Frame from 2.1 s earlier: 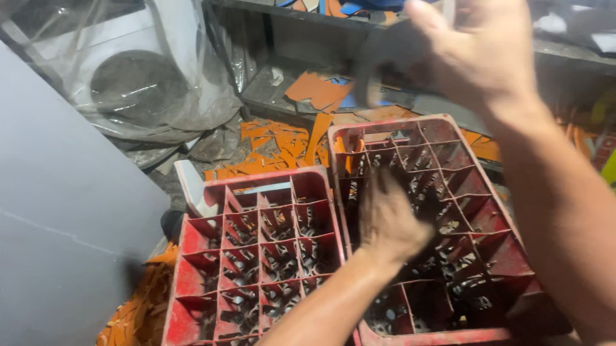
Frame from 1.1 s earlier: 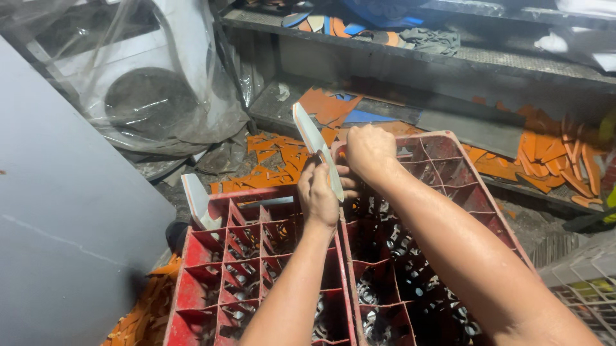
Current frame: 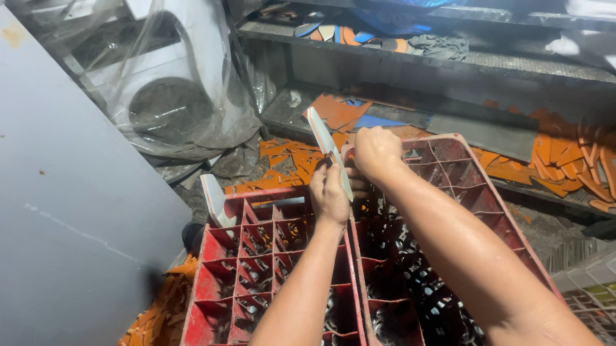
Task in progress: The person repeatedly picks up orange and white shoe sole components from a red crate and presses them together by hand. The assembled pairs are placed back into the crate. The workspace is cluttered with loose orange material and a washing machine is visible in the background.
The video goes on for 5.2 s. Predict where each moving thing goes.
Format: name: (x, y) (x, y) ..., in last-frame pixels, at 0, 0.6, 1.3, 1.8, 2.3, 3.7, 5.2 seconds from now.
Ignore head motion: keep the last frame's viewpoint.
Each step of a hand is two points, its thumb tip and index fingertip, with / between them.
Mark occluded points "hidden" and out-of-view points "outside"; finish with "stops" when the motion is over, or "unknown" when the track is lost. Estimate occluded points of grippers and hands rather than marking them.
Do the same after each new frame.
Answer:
white layered sole piece: (328, 149) (321, 152) (401, 170) (426, 195) (420, 200) (416, 195) (465, 193)
curved orange sole piece: (349, 156) (380, 171) (429, 196) (442, 219) (437, 229) (437, 232) (455, 232)
left hand: (333, 164)/(343, 162) (329, 164)/(339, 158) (411, 185)/(421, 182) (431, 219)/(438, 207) (428, 225)/(429, 219) (433, 231)/(435, 212) (461, 277)/(455, 250)
right hand: (354, 154)/(362, 146) (346, 157)/(358, 151) (441, 168)/(433, 153) (446, 215)/(445, 184) (444, 223)/(440, 200) (433, 276)/(437, 189) (473, 209)/(479, 210)

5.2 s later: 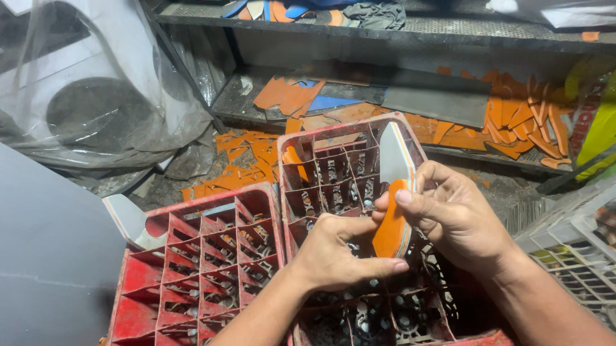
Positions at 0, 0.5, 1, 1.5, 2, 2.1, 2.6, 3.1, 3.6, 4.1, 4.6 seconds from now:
white layered sole piece: (398, 178) (399, 178) (404, 169) (412, 169) (404, 202) (403, 201) (437, 161) (441, 162) (448, 164) (432, 190) (437, 185)
curved orange sole piece: (392, 221) (395, 221) (394, 210) (388, 218) (404, 218) (407, 218) (423, 218) hidden hidden hidden hidden
curved orange sole piece: (295, 163) (295, 163) (295, 163) (295, 163) (295, 163) (295, 163) (295, 163) (296, 171) (321, 186) (377, 221) (378, 201)
left hand: (398, 269)/(395, 239) (403, 267)/(390, 242) (392, 236)/(374, 234) (391, 238)/(365, 232) (390, 250)/(398, 230) (389, 250)/(397, 230) (327, 176)/(323, 168) (285, 141)/(282, 138) (300, 144)/(285, 130) (373, 188)/(380, 171) (391, 229)/(372, 189)
right hand: (407, 194)/(414, 194) (408, 191)/(417, 192) (413, 188)/(401, 172) (399, 200)/(392, 160) (402, 217)/(379, 197) (398, 216)/(378, 197) (420, 180)/(401, 155) (429, 173)/(398, 159) (432, 173)/(404, 160) (390, 219)/(387, 196) (394, 201)/(389, 185)

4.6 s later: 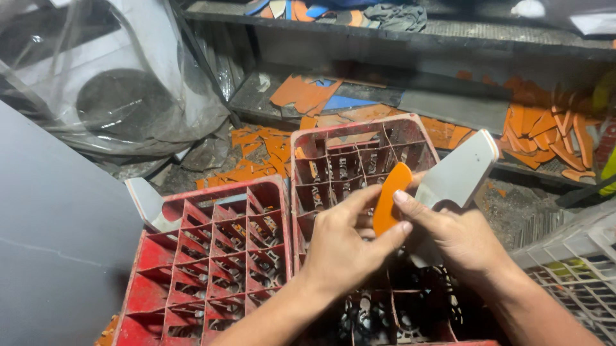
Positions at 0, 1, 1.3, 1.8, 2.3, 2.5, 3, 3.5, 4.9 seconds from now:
white layered sole piece: (450, 187) (446, 187) (445, 188) (436, 186) (434, 184) (434, 186) (424, 190) (422, 164) (508, 261)
curved orange sole piece: (390, 199) (382, 209) (383, 208) (386, 206) (386, 204) (386, 206) (382, 205) (391, 202) (425, 250)
left hand: (401, 228)/(384, 188) (404, 233)/(396, 199) (405, 233)/(397, 199) (403, 233)/(401, 205) (403, 233)/(402, 210) (401, 235)/(402, 212) (400, 234)/(405, 217) (394, 234)/(387, 216) (403, 225)/(438, 260)
right hand: (406, 201)/(402, 186) (422, 206)/(415, 181) (418, 211)/(413, 181) (410, 210)/(405, 187) (407, 211)/(402, 191) (406, 214)/(402, 193) (396, 217)/(395, 201) (421, 201)/(424, 180) (530, 153)/(458, 235)

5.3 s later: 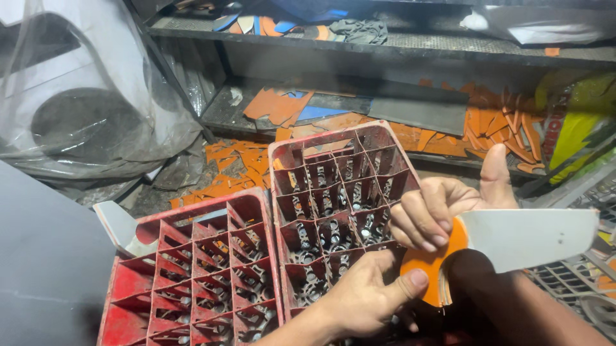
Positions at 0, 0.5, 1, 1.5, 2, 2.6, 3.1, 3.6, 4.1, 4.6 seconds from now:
white layered sole piece: (501, 238) (420, 167) (419, 232) (409, 263) (374, 176) (399, 175) (399, 170) (457, 209) outside hidden
curved orange sole piece: hidden (387, 199) (414, 255) (415, 268) (372, 224) (388, 226) (385, 224) (435, 261) hidden hidden
curved orange sole piece: (431, 261) (374, 188) (399, 249) (401, 265) (385, 241) (372, 220) (371, 217) (418, 257) outside hidden
left hand: (421, 274)/(430, 280) (379, 220)/(372, 214) (395, 251)/(400, 241) (419, 292)/(423, 276) (392, 241)/(367, 213) (388, 251)/(377, 251) (389, 247)/(376, 248) (415, 298)/(388, 286) (417, 290)/(387, 272) (422, 289)/(391, 275)
right hand: (508, 144)/(460, 228) (563, 123)/(497, 132) (444, 207)/(417, 221) (420, 227)/(408, 245) (376, 212)/(382, 193) (409, 200)/(392, 187) (425, 172)/(389, 173) (516, 160)/(439, 218) outside (510, 130)/(518, 134)

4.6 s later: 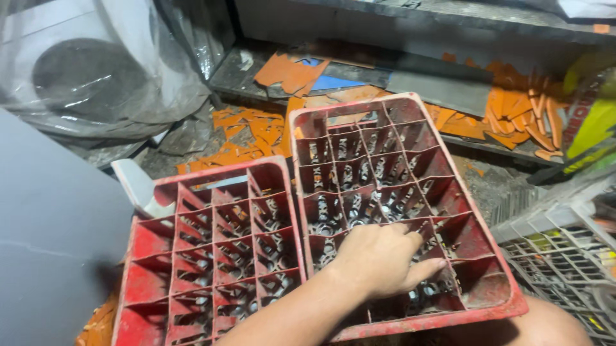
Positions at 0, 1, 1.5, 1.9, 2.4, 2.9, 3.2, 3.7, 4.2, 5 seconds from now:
white layered sole piece: (139, 189) (139, 189) (152, 177) (132, 164) (292, 147) (297, 160) (310, 168) (313, 172) (331, 175) (332, 175)
curved orange sole piece: hidden hidden (335, 73) (349, 132) (372, 205) (356, 182) (369, 164) (362, 165) (352, 198) (349, 204)
left hand: (441, 266)/(407, 252) (171, 182)/(142, 184) (154, 190)/(145, 192) (113, 168)/(106, 159) (291, 166)/(281, 135) (300, 166)/(320, 152) (318, 178)/(327, 152) (325, 182)/(326, 160) (342, 198)/(340, 169) (342, 197)/(346, 179)
right hand: (551, 110)/(556, 116) (309, 130)/(309, 122) (363, 47)/(362, 62) (373, 86)/(374, 101) (360, 153)/(376, 152) (356, 197)/(361, 181) (361, 175)/(369, 159) (361, 182)/(358, 157) (349, 194)/(346, 173) (354, 193)/(346, 176)

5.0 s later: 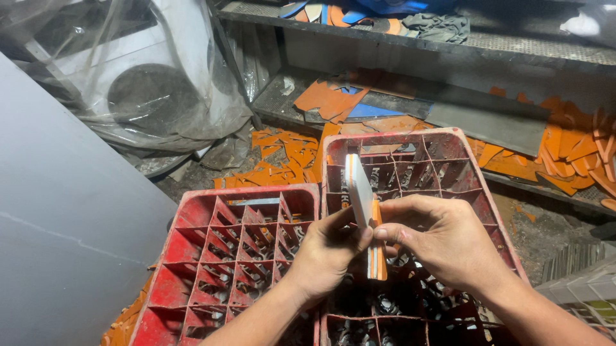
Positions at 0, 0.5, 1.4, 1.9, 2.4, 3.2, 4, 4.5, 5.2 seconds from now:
white layered sole piece: (363, 210) (348, 197) (356, 196) (350, 202) (392, 186) (402, 196) (410, 181) (320, 157) (311, 160)
curved orange sole piece: (379, 240) (375, 237) (378, 238) (376, 249) (392, 241) (394, 243) hidden hidden hidden
left hand: (372, 233)/(377, 214) (368, 241)/(379, 220) (373, 243)/(380, 216) (370, 254)/(386, 219) (378, 255)/(378, 248) (406, 290)/(394, 274) (383, 237)/(377, 233) (327, 187)/(330, 172) (297, 174)/(312, 169)
right hand: (384, 230)/(377, 211) (376, 288)/(366, 182) (377, 288)/(368, 189) (385, 286)/(370, 196) (404, 207)/(410, 208) (408, 213)/(424, 216) (406, 202)/(443, 196) (368, 165)/(363, 159) (346, 128)/(345, 123)

